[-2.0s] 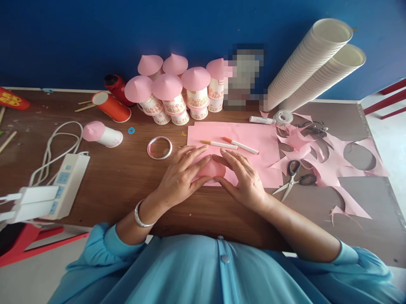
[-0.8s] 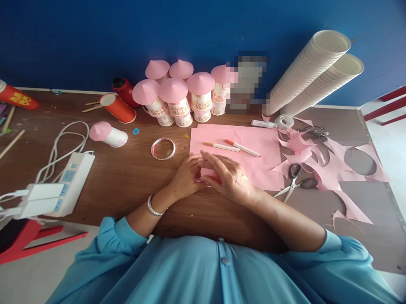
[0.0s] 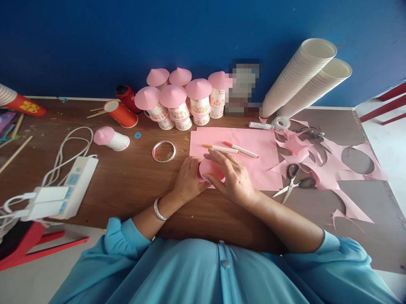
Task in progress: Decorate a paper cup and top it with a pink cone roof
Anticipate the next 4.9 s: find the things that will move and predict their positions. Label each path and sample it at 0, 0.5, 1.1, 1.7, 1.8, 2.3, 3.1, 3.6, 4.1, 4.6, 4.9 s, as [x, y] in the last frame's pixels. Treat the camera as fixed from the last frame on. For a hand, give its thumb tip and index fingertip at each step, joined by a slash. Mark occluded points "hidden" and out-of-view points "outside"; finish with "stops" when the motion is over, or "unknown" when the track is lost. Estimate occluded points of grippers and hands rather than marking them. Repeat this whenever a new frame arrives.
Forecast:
left hand: [215, 179]/[205, 166] [212, 178]/[209, 165] [215, 192]/[207, 150] [229, 182]/[236, 154] [229, 183]/[235, 154] [199, 162]/[196, 170] [207, 165]/[200, 173] [208, 166]/[199, 175] [213, 193]/[208, 160] [213, 191]/[209, 159] [212, 177]/[215, 161]
right hand: [207, 173]/[207, 148] [206, 173]/[205, 151] [222, 181]/[229, 156] [241, 177]/[250, 153] [241, 178]/[248, 153] [224, 185]/[227, 162] [216, 181]/[220, 156] [218, 180]/[221, 154] [221, 193]/[230, 164] [221, 192]/[227, 165] [219, 179]/[223, 154]

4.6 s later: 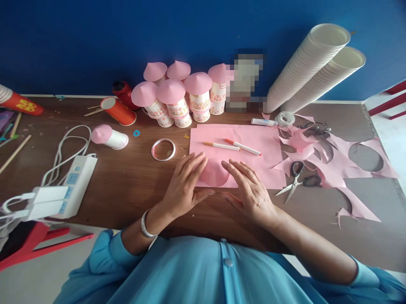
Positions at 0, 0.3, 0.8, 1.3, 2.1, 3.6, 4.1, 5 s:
left hand: [214, 190]/[210, 158] [213, 176]/[216, 159] [209, 173]/[207, 157] [211, 159]/[208, 155] [202, 159]/[202, 157] [207, 166]/[202, 173] [201, 166]/[200, 162] [210, 179]/[216, 163]
right hand: [222, 191]/[228, 164] [220, 178]/[225, 152] [219, 178]/[223, 153] [219, 178]/[223, 152] [222, 178]/[228, 150] [215, 178]/[220, 152] [215, 179]/[220, 151] [221, 180]/[226, 152]

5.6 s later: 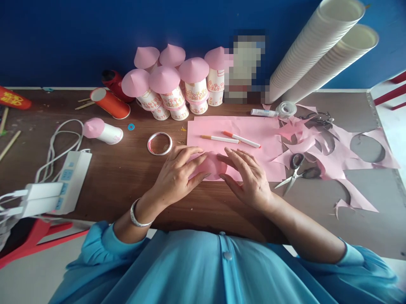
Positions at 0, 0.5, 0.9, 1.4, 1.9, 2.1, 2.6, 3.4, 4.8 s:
decorated paper cup with pink cone roof: [213, 165] [213, 167] [211, 166] [219, 163] [219, 163] [219, 163] [218, 164] [219, 163] [233, 150]
left hand: [206, 171]/[211, 155] [209, 171]/[213, 153] [205, 184]/[203, 148] [219, 174]/[215, 152] [218, 173]/[216, 153] [217, 172]/[215, 152] [214, 169]/[217, 154] [219, 173]/[214, 155] [207, 158]/[212, 124]
right hand: [222, 173]/[225, 148] [223, 173]/[227, 148] [225, 174]/[233, 145] [215, 171]/[223, 140] [213, 170]/[219, 141] [212, 169]/[220, 141] [212, 169]/[215, 141] [217, 170]/[226, 139] [237, 173]/[226, 150]

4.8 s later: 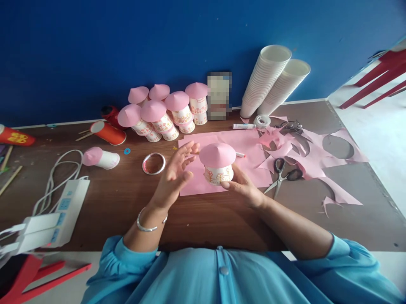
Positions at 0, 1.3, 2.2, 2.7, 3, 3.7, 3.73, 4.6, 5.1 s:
decorated paper cup with pink cone roof: [218, 162] [216, 167] [217, 162] [215, 167] [201, 163] [210, 169] [210, 169] [219, 153] [224, 154]
left hand: [191, 173]/[195, 143] [222, 159]/[230, 148] [205, 175]/[206, 134] [217, 182]/[208, 161] [209, 175]/[195, 160] [214, 180]/[204, 163] [214, 180]/[204, 164] [191, 191]/[181, 167] [203, 193]/[195, 168]
right hand: [221, 182]/[212, 163] [224, 183]/[209, 166] [217, 182]/[215, 155] [211, 187]/[213, 158] [211, 179]/[213, 159] [209, 179]/[211, 159] [209, 179]/[211, 160] [217, 169]/[222, 158] [218, 167]/[225, 154]

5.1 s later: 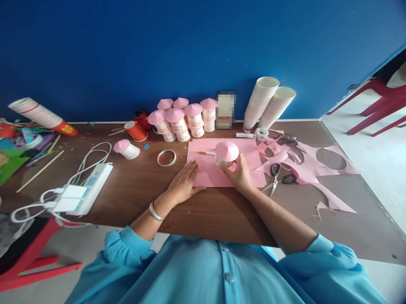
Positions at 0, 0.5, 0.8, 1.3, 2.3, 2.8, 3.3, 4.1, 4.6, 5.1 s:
decorated paper cup with pink cone roof: [226, 155] [222, 156] [221, 157] [221, 159] [221, 159] [212, 166] [176, 147] [172, 147] stops
thin white tape ring: [166, 158] [166, 158] [166, 158] [164, 155] [149, 155] stops
left hand: [205, 187]/[200, 165] [203, 187]/[199, 165] [198, 178]/[198, 163] [190, 165]/[192, 154] [181, 160]/[185, 155] [210, 175]/[209, 161] [182, 155]/[174, 149] [176, 153]/[167, 150] [174, 151]/[168, 146] [175, 151]/[169, 145]
right hand: [220, 165]/[227, 155] [217, 165]/[224, 154] [215, 167]/[223, 157] [215, 170]/[222, 157] [215, 169]/[222, 155] [213, 178]/[213, 161] [215, 173]/[218, 183] [216, 177]/[211, 175] stops

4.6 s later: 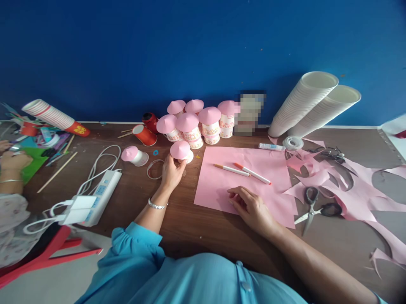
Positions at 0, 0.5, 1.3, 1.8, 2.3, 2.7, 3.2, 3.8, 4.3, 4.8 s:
decorated paper cup with pink cone roof: [181, 153] [182, 152] [216, 153] [208, 151] [184, 153] [182, 153] stops
left hand: [185, 160]/[178, 153] [186, 160]/[180, 152] [218, 163]/[211, 153] [210, 160]/[202, 154] [187, 161]/[181, 157] [185, 160]/[179, 156] [184, 159]/[179, 155] [186, 170]/[177, 155] [214, 204]/[218, 182] [212, 219]/[218, 195]
right hand: [234, 198]/[228, 195] [234, 198]/[228, 196] [232, 198]/[227, 196] [232, 199]/[227, 198] [232, 199]/[227, 198] [233, 199]/[227, 198] [233, 199]/[227, 198] [230, 198]/[226, 199] [241, 206]/[236, 199] [251, 202]/[244, 187]

